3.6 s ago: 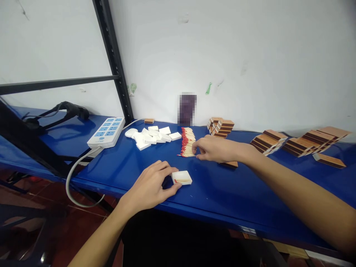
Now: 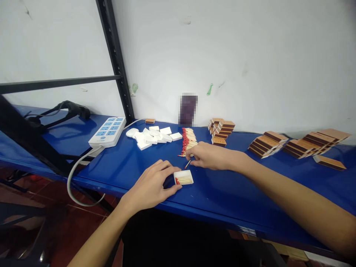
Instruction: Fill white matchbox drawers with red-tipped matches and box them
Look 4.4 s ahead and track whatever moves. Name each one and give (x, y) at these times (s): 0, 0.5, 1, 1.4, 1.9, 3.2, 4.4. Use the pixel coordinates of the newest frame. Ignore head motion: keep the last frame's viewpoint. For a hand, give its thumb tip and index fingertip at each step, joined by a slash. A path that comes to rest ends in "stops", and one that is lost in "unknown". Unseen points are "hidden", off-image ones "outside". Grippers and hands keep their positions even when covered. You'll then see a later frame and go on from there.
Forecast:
red-tipped match: (188, 163) (187, 159) (186, 158) (190, 163) (182, 177) hidden hidden
pinch of red-tipped matches: hidden hidden hidden hidden hidden (187, 156) (183, 174)
right hand: (192, 163)/(189, 163) (191, 159)/(188, 158) (192, 158)/(192, 161) (196, 165)/(196, 166) (188, 179)/(189, 182) (196, 157)/(197, 160) (194, 175)/(191, 176)

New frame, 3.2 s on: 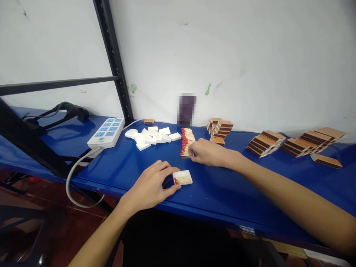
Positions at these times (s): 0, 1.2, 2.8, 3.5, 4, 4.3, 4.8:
pinch of red-tipped matches: (186, 156) (182, 175) (180, 175) hidden hidden hidden hidden
pinch of red-tipped matches: hidden hidden hidden (186, 155) (186, 155) (186, 160) (181, 173)
right hand: (195, 157)/(196, 160) (193, 175)/(190, 176) (184, 175)/(183, 181) (193, 155)/(193, 160) (190, 156)/(192, 159) (193, 163)/(193, 166) (192, 175)/(190, 176)

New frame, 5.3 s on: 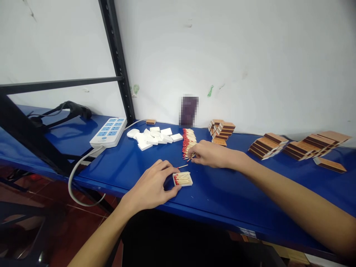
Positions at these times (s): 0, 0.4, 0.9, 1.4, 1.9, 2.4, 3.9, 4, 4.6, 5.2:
red-tipped match: (182, 166) (182, 166) (186, 167) (181, 176) (181, 177) (181, 177) hidden hidden hidden hidden
red-tipped match: hidden hidden hidden hidden hidden hidden (188, 159) (188, 161) (181, 176) hidden
right hand: (194, 159)/(190, 160) (186, 162)/(186, 164) (191, 167)/(193, 169) (184, 180)/(183, 178) (188, 180)/(186, 181) (189, 174)/(191, 177) (196, 162)/(197, 163) (196, 164)/(198, 164) (192, 180)/(191, 183) (194, 156)/(194, 160)

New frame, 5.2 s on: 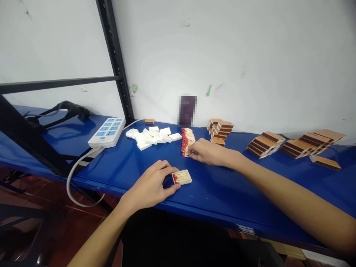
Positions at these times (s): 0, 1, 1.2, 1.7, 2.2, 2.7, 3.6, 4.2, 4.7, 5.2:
pinch of red-tipped matches: (187, 156) (180, 176) (181, 176) hidden hidden hidden hidden hidden hidden hidden
pinch of red-tipped matches: hidden hidden hidden (187, 156) (180, 175) hidden hidden hidden hidden hidden
red-tipped match: hidden hidden hidden hidden hidden (187, 154) (187, 161) (181, 176) hidden hidden
right hand: (193, 156)/(193, 160) (190, 182)/(189, 183) (190, 169)/(188, 170) (193, 158)/(195, 162) (190, 180)/(191, 181) (194, 154)/(193, 157) (196, 165)/(197, 165) (189, 177)/(188, 180) (196, 153)/(194, 156) (189, 153)/(189, 155)

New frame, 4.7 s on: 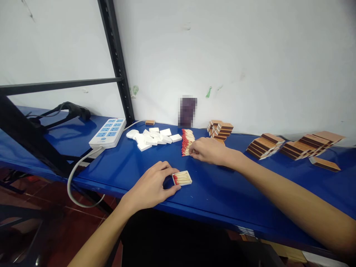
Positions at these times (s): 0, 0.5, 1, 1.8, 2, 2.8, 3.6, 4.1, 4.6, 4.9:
pinch of red-tipped matches: (187, 154) (187, 155) (187, 159) (187, 156) (188, 156) (180, 177) (179, 170) hidden hidden hidden
red-tipped match: hidden hidden hidden (192, 164) (192, 164) hidden hidden (192, 166) (183, 175) (181, 178)
right hand: (196, 154)/(195, 157) (190, 154)/(189, 156) (188, 161)/(186, 161) (182, 152)/(186, 156) (183, 151)/(186, 155) (181, 181)/(184, 179) (184, 174)/(185, 176) (198, 166)/(199, 168) (193, 177)/(193, 177) (190, 181)/(189, 181)

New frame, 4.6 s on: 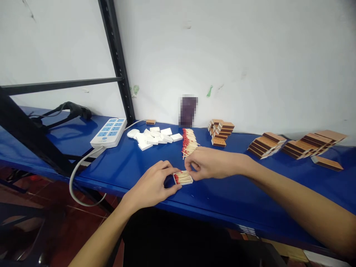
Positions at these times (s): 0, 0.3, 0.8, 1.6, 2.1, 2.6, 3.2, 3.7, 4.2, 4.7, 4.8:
pinch of red-tipped matches: hidden hidden (188, 155) (190, 159) (183, 175) (182, 176) (183, 176) (182, 176) hidden hidden hidden
left hand: (181, 186)/(183, 173) (181, 185)/(183, 173) (181, 185)/(183, 174) (181, 186)/(182, 174) (181, 186)/(183, 174) (181, 185)/(183, 173) (181, 186)/(182, 175) (181, 186)/(182, 177) (180, 185)/(177, 179) (181, 185)/(182, 177) (181, 185)/(183, 177)
right hand: (193, 176)/(194, 176) (191, 180)/(190, 180) (193, 158)/(195, 159) (202, 163)/(204, 165) (189, 177)/(189, 180) (189, 178)/(190, 180) (189, 177)/(188, 178) (189, 181)/(189, 179) (191, 167)/(192, 169) (192, 166)/(196, 168) (189, 162)/(193, 164)

